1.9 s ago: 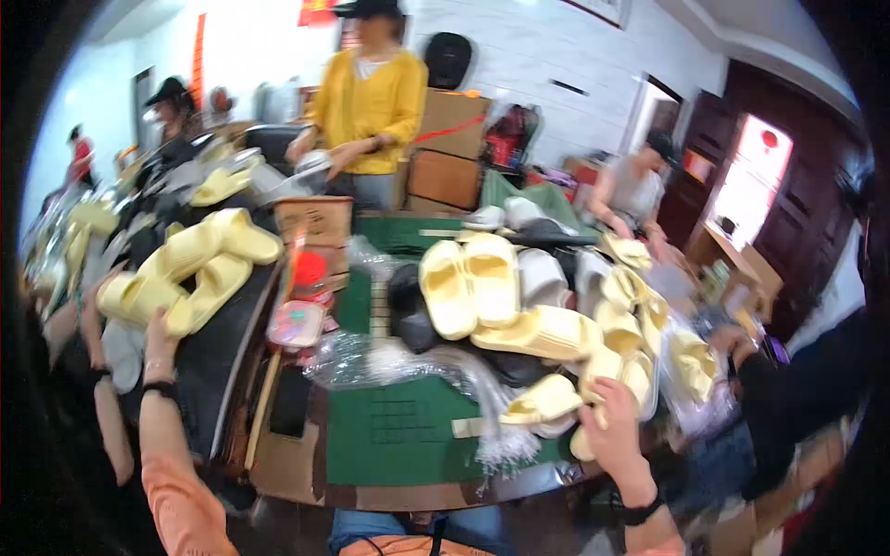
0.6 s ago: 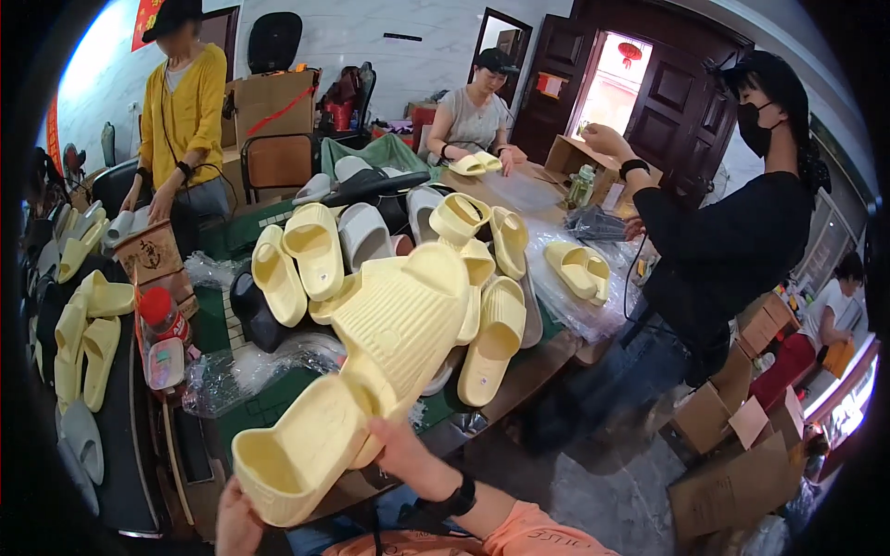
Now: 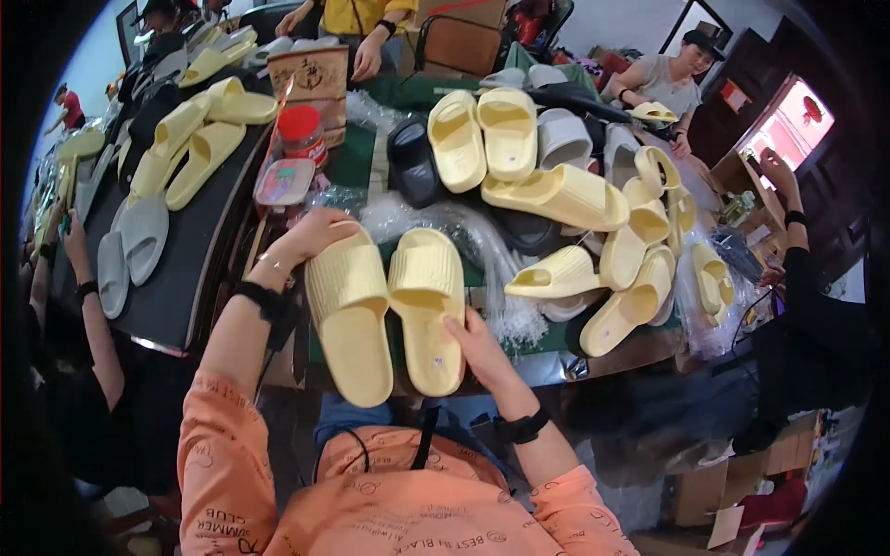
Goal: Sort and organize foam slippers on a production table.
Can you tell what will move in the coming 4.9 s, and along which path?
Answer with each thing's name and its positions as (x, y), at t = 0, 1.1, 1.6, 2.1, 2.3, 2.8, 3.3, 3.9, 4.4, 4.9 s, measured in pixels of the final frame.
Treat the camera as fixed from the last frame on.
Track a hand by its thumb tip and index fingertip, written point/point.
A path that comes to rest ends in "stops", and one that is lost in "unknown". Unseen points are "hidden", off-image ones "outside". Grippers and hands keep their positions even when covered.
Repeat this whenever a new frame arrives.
pale yellow foam slipper: (349, 314) (351, 314) (351, 314) (351, 314) (351, 314) (358, 325) (349, 327) (369, 335) stops
thin clear plastic tie: hidden (525, 341) (469, 328) (601, 364) (509, 392) (394, 413) (351, 321) (405, 300) (408, 301) (411, 278)
left hand: (351, 231)/(352, 228) (501, 343)/(517, 322) (456, 336)/(467, 318) (495, 362)/(505, 327) (439, 384)/(448, 360) (366, 251)/(359, 262) (352, 251)/(354, 255) (404, 231)/(407, 234) (421, 244)/(407, 253) (419, 245)/(412, 249)
right hand: (446, 320)/(443, 307) (519, 351)/(522, 355) (470, 341)/(460, 325) (677, 421)/(666, 411) (522, 337)/(516, 339) (379, 334)/(370, 339) (355, 330)/(343, 331) (425, 366)/(421, 360) (430, 312)/(423, 305) (432, 315)/(429, 308)

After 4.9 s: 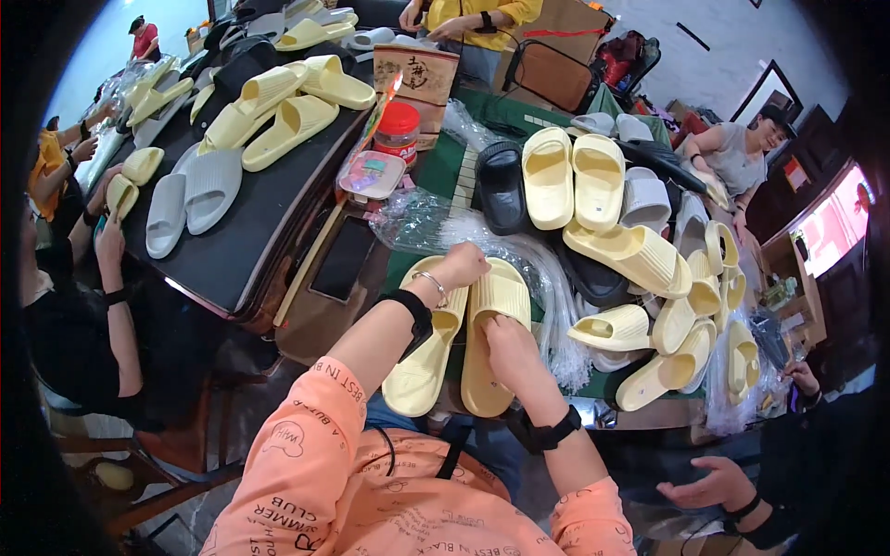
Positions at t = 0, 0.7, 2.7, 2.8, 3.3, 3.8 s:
thin clear plastic tie: (476, 299) (470, 246) (472, 256) (472, 257) (475, 259) (483, 256)
left hand: (489, 268)/(481, 270) (448, 220)/(467, 232) (465, 253)/(471, 255) (466, 254)/(469, 256) (471, 257)/(473, 259) (474, 247)/(479, 250)
right hand: (491, 340)/(489, 332) (483, 249)/(482, 251) (477, 261)/(473, 262) (475, 261)/(472, 263) (476, 262)/(471, 264) (495, 259)/(502, 249)

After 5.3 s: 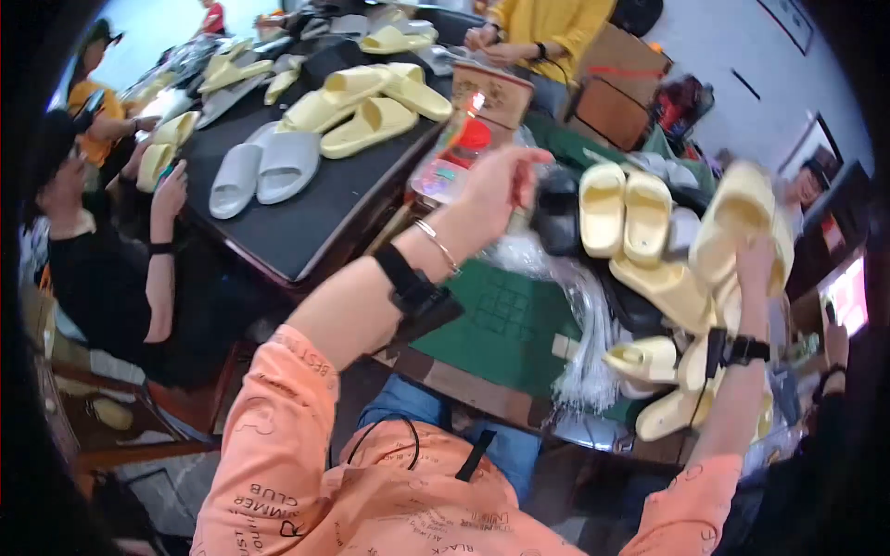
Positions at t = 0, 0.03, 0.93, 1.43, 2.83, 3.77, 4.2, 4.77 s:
pale yellow foam slipper: (730, 222) (709, 222) (692, 242) stops
pale yellow foam slipper: (773, 243) (753, 247) (731, 287) stops
left hand: (513, 157)/(528, 165) (517, 160)/(532, 167) (635, 363)/(631, 371) (591, 386)/(584, 382) (565, 367)/(567, 374) (270, 156)/(265, 146) (296, 135)/(303, 130) (325, 114)/(312, 108)
right hand: (718, 229)/(734, 222) (721, 236)/(734, 230) (461, 434)/(472, 394) (446, 428)/(452, 405) (445, 429)/(443, 395) (533, 416)/(530, 405) (667, 408)/(676, 391) (581, 415)/(580, 401)

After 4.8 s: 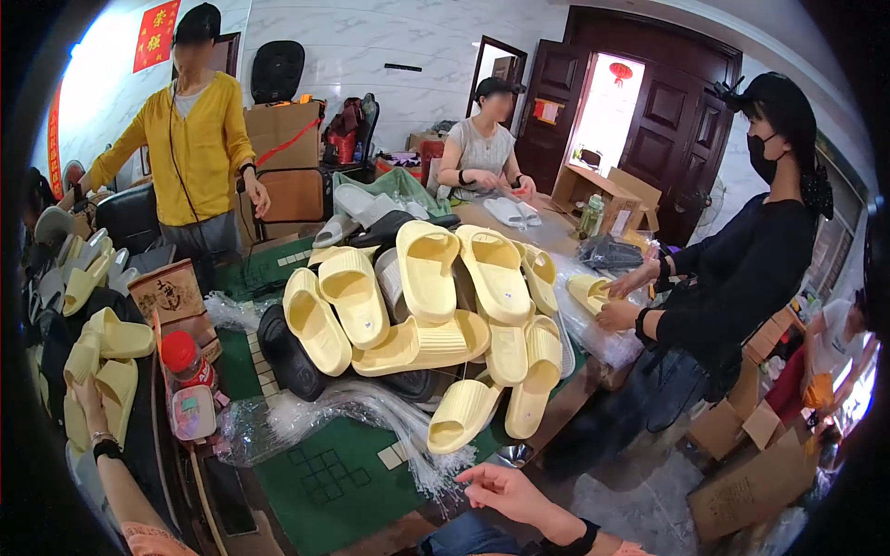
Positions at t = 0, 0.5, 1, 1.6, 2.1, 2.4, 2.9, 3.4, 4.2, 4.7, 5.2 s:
pale yellow foam slipper: (78, 406) hidden hidden (463, 439) (379, 487) (398, 489) (431, 492) (348, 481) (304, 511) stops
pale yellow foam slipper: (83, 360) hidden hidden (555, 379) (464, 422) (498, 411) (527, 396) (470, 476) (353, 487) stops
thin clear plastic tie: hidden hidden hidden hidden hidden hidden hidden hidden hidden (454, 489) (451, 510)
left hand: (91, 375)/(82, 374) (442, 153)/(266, 160) unknown
right hand: (470, 490)/(458, 480) (428, 508)/(421, 500) (357, 514)/(342, 465) (424, 494)/(435, 454) (423, 484)/(423, 456) (470, 463)/(475, 428) (526, 431)/(496, 404) (471, 481)/(454, 448) (338, 509)/(329, 476) (463, 490)/(472, 490) (451, 527)/(458, 526)

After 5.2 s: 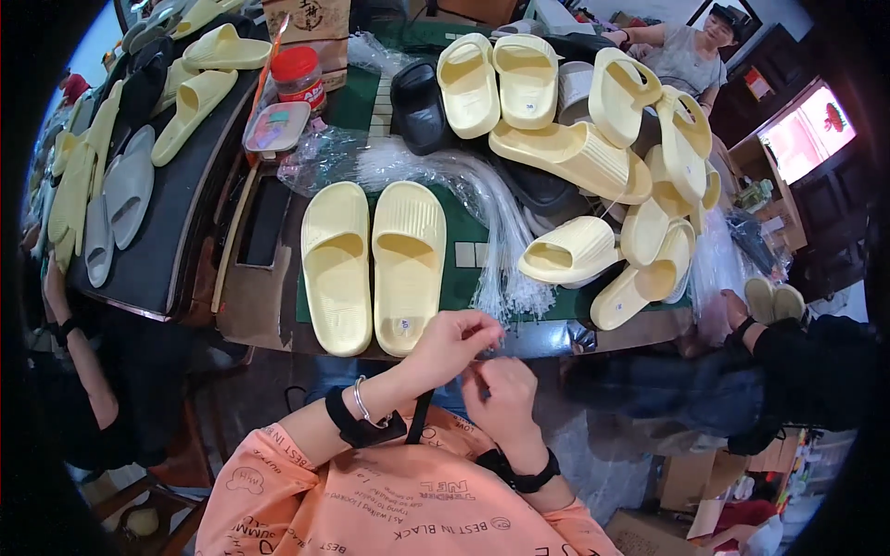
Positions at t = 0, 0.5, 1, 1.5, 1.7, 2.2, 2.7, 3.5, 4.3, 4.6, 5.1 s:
thin clear plastic tie: (489, 350) (444, 401) (378, 359) (350, 267) (355, 265) (369, 258) (385, 249) (388, 219) (380, 169) stops
left hand: (493, 332)/(498, 335) (389, 488)/(399, 490) (362, 341)/(356, 345) (353, 187)/(344, 195) (338, 193)/(330, 201) (338, 174)/(340, 185) (381, 169)/(386, 179) (398, 183)/(405, 197) (365, 167)/(374, 160) (363, 171)/(371, 165) (373, 174)/(383, 172)
right hand: (474, 368)/(483, 372) (500, 276)/(491, 299) (389, 374)/(380, 379) (352, 273)/(339, 275) (314, 247)/(305, 252) (400, 343)/(401, 344) (419, 354)/(405, 333) (404, 268)/(399, 244) (388, 175)/(388, 178) stops

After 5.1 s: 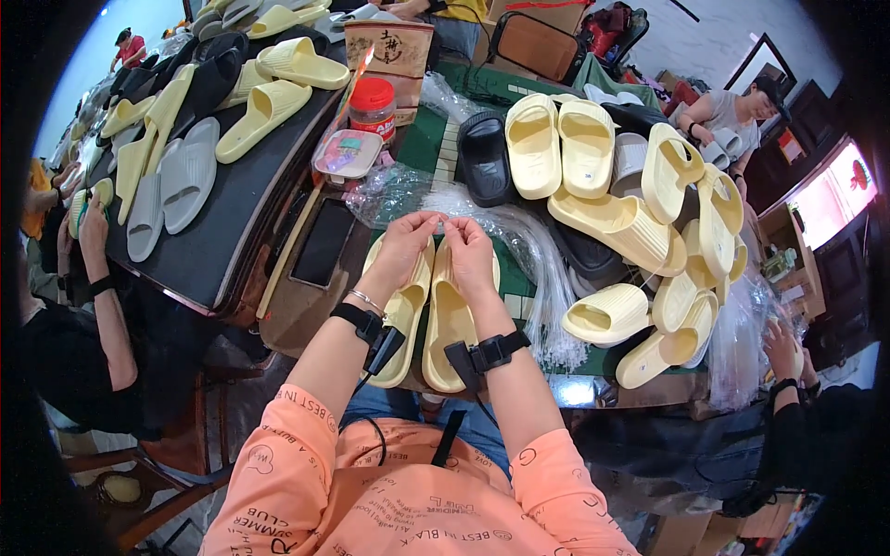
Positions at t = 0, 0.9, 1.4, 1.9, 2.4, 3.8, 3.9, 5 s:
pale yellow foam slipper: (453, 320) (453, 320) (453, 320) (453, 320) (453, 320) (727, 244) (748, 262) (734, 307)
left hand: (437, 218)/(446, 218) (433, 227)/(437, 234) (443, 227)/(448, 231) (443, 231)/(447, 232) (446, 230)/(451, 229) outside outside (464, 51)/(486, 32)
right hand: (447, 225)/(446, 226) (439, 230)/(434, 233) (453, 229)/(450, 232) (453, 229)/(451, 233) (452, 231)/(449, 234) (749, 262)/(744, 259) (751, 265)/(747, 258) (736, 329)/(749, 333)

